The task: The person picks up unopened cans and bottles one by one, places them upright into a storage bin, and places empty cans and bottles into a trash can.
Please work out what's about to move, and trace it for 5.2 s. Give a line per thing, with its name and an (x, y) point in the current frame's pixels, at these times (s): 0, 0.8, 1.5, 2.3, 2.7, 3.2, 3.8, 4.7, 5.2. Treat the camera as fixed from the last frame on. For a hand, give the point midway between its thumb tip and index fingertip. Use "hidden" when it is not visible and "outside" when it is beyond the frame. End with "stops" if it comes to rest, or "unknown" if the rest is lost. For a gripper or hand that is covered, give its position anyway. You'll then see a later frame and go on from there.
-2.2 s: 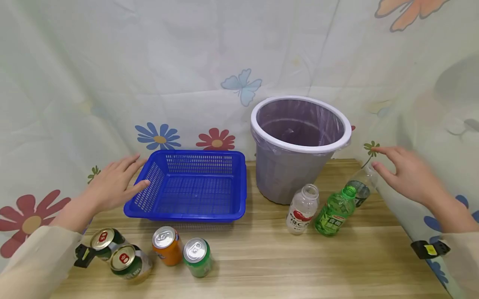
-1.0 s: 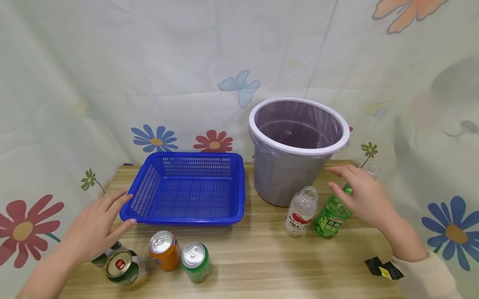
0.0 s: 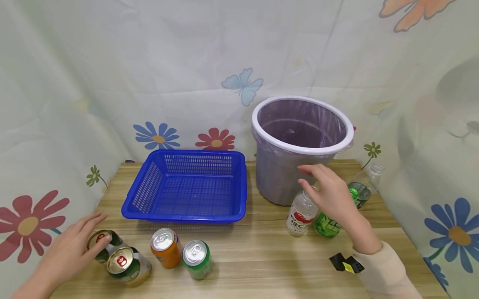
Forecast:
left hand: (118, 224) (116, 232) (118, 235) (119, 237) (120, 238) (122, 237) (122, 239) (124, 242) (125, 243)
right hand: (301, 175) (273, 176) (260, 181) (255, 182) (250, 183) (247, 184) (245, 186) stops

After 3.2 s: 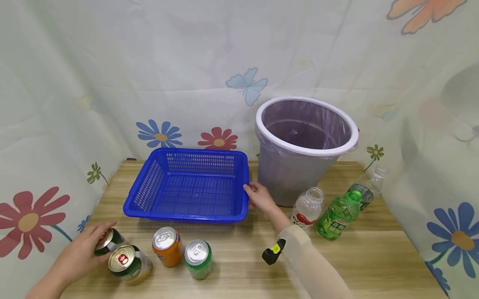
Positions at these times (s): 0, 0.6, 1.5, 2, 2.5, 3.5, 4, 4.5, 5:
green and white beer can with gold top: (109, 244) (110, 243) (111, 242) (111, 243) (112, 242) (111, 237) (103, 230) (99, 223) (100, 206)
left hand: (123, 235) (123, 237) (125, 240) (126, 241) (126, 241) (121, 235) (113, 228) (110, 220) (110, 203)

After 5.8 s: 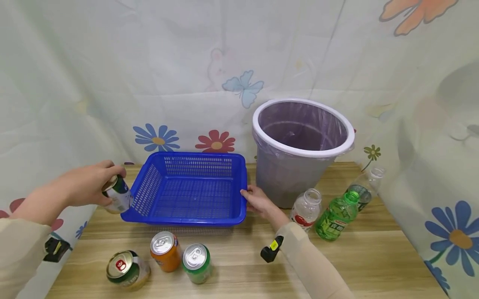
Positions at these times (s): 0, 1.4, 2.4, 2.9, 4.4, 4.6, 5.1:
green and white beer can with gold top: (117, 194) (149, 189) (154, 189) (157, 191) (164, 186) (165, 184) (166, 182)
left hand: (127, 189) (159, 184) (164, 185) (167, 186) (172, 182) (173, 179) (174, 175)

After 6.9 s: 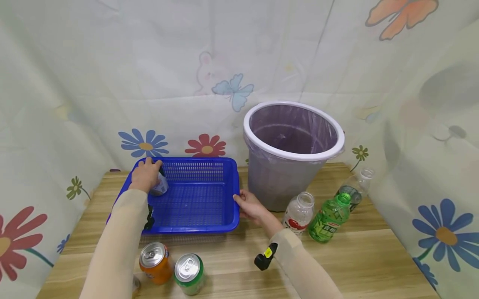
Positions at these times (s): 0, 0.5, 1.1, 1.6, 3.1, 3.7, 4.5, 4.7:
left hand: (166, 171) (167, 170) (168, 171) (168, 169) (170, 186) (164, 200) (152, 222) (148, 230)

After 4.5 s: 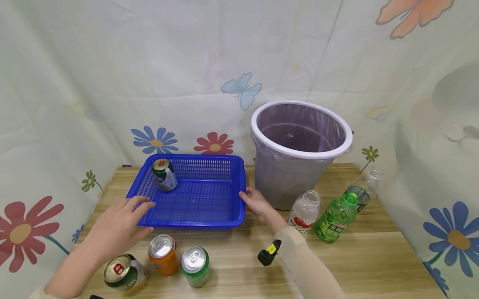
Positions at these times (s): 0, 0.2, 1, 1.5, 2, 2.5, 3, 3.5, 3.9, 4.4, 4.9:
green and white beer can with gold top: (126, 273) (126, 273) (126, 273) (126, 273) (131, 273) (129, 274) (130, 274) (132, 274) (132, 275) (132, 271) (129, 264)
left hand: (161, 215) (157, 223) (150, 249) (151, 260) (148, 264) (145, 267) (145, 268) (146, 269) (146, 269) (146, 265) (142, 259)

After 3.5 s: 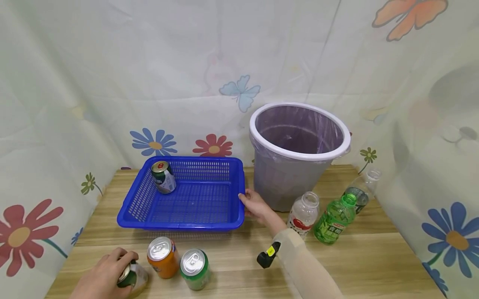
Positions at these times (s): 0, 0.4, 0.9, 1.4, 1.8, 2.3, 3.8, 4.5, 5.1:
green and white beer can with gold top: (131, 277) (131, 277) (131, 272) (128, 265) (125, 257) (121, 248) (125, 215) (130, 204) (141, 196)
left hand: (144, 272) (145, 272) (144, 268) (141, 262) (139, 255) (136, 244) (137, 212) (141, 198) (151, 192)

